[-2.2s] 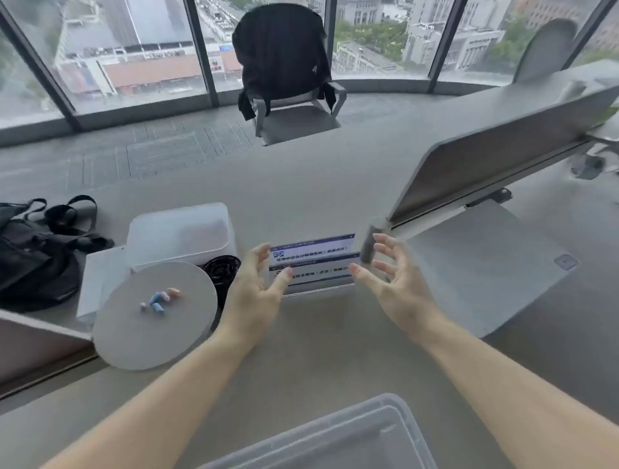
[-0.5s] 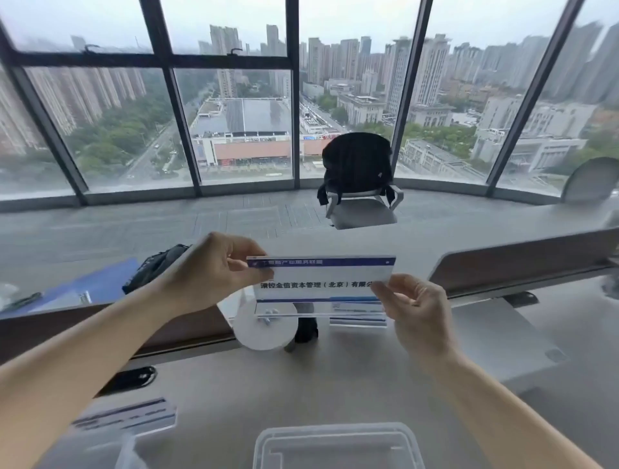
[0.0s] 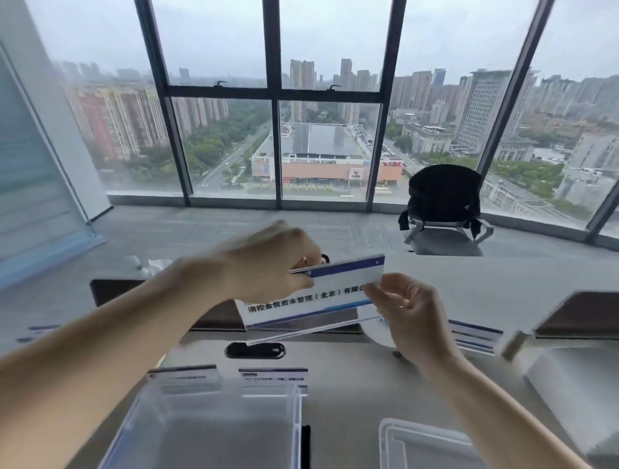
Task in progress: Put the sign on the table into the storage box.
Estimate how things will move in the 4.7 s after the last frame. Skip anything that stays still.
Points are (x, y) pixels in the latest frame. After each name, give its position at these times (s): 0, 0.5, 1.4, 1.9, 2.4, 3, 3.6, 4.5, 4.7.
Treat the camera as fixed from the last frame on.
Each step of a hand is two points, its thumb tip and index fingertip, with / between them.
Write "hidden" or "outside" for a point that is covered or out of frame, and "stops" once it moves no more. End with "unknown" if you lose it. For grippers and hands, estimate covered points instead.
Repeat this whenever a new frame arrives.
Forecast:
acrylic name sign with black logo: (311, 298) (170, 388) (166, 430) (158, 411) (152, 411) (152, 449) stops
left hand: (318, 280)/(310, 278) (170, 357)/(159, 367) (138, 461)/(147, 452) (136, 435)/(146, 419) (131, 444)/(143, 417) (285, 294)/(284, 284) (465, 318)/(456, 316) (451, 334)/(442, 325) (447, 335)/(449, 330)
right hand: (364, 284)/(367, 279) (190, 389)/(196, 383) outside (147, 467)/outside (138, 458)/(148, 460) (328, 321)/(336, 314) (546, 345)/(543, 344) (491, 343)/(491, 342) (493, 344)/(488, 342)

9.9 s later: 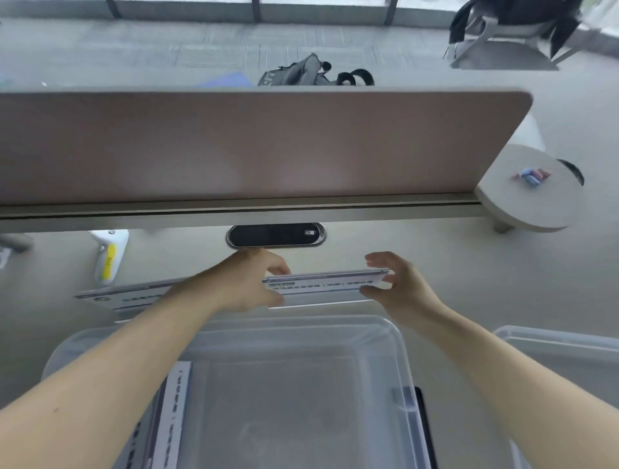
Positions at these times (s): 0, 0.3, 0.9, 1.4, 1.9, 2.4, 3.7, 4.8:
acrylic name sign with long text and wordmark: (324, 287) (325, 286) (316, 231) hidden outside outside (212, 420) (223, 430)
left hand: (283, 299)/(291, 278) (281, 286)/(282, 290) (242, 225)/(241, 238) unknown
right hand: (362, 290)/(365, 261) (361, 285)/(366, 272) (399, 220)/(397, 231) unknown

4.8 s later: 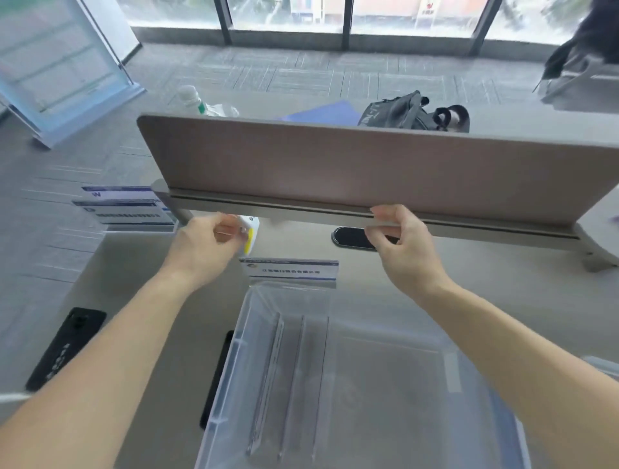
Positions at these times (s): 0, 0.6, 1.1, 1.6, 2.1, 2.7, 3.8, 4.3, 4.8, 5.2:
acrylic name sign with colorful logo: (290, 272) (289, 272) (292, 236) (333, 252) (417, 387) (385, 425) (347, 382) (350, 370) stops
left hand: (245, 235)/(243, 229) (253, 266)/(256, 252) (247, 232)/(236, 240) (235, 243)/(230, 234) (445, 374)/(433, 380) (396, 412)/(387, 451) (355, 374)/(342, 386) (335, 354)/(327, 336) (28, 239)/(44, 230) (49, 225)/(51, 222)
right hand: (370, 227)/(371, 212) (324, 279)/(323, 258) (336, 237)/(353, 248) (450, 258)/(477, 292) (545, 369)/(577, 310) (404, 384)/(401, 393) (352, 386)/(344, 386) (375, 349)/(379, 330) (189, 250)/(218, 228) (119, 244)/(142, 236)

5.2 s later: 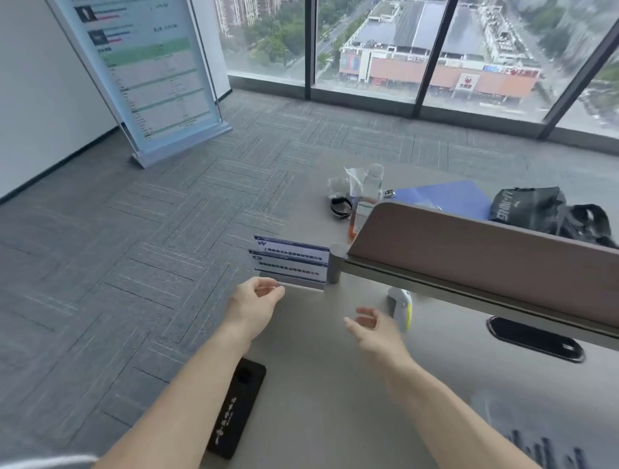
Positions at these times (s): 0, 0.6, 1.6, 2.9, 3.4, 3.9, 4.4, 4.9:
acrylic name sign with round logo: (288, 270) (289, 269) (457, 316) outside outside outside outside outside
left hand: (281, 288)/(280, 284) (258, 259)/(258, 255) (410, 294)/(388, 299) outside outside outside outside outside
right hand: (344, 318)/(354, 310) (309, 275)/(317, 274) (541, 305)/(535, 323) outside outside outside outside outside

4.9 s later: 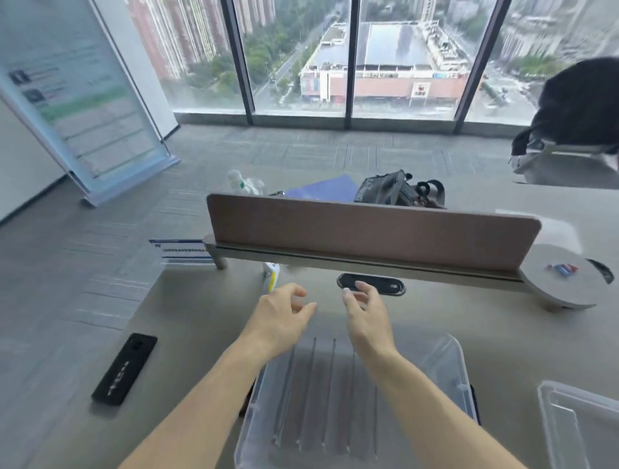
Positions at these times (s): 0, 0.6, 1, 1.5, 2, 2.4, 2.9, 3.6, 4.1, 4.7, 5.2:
acrylic name sign with W logo: (182, 251) (182, 251) (182, 251) (182, 250) (167, 255) (111, 248) (215, 227) (406, 365) (394, 395) (390, 403) (386, 405)
left hand: (313, 303)/(305, 293) (136, 254)/(126, 235) (143, 256)/(131, 247) (150, 242)/(150, 239) (133, 256)/(134, 257) (70, 257)/(73, 259) (143, 217)/(146, 217) (420, 355)/(424, 353) (403, 366)/(392, 376) (398, 379)/(390, 387) (400, 381)/(391, 389)
right hand: (346, 289)/(353, 282) (171, 260)/(198, 249) (158, 257)/(184, 249) (175, 256)/(199, 250) (178, 259)/(202, 252) (176, 243)/(192, 239) (265, 234)/(260, 228) (472, 388)/(475, 373) (421, 395)/(425, 385) (397, 393)/(409, 395) (392, 389)/(392, 391)

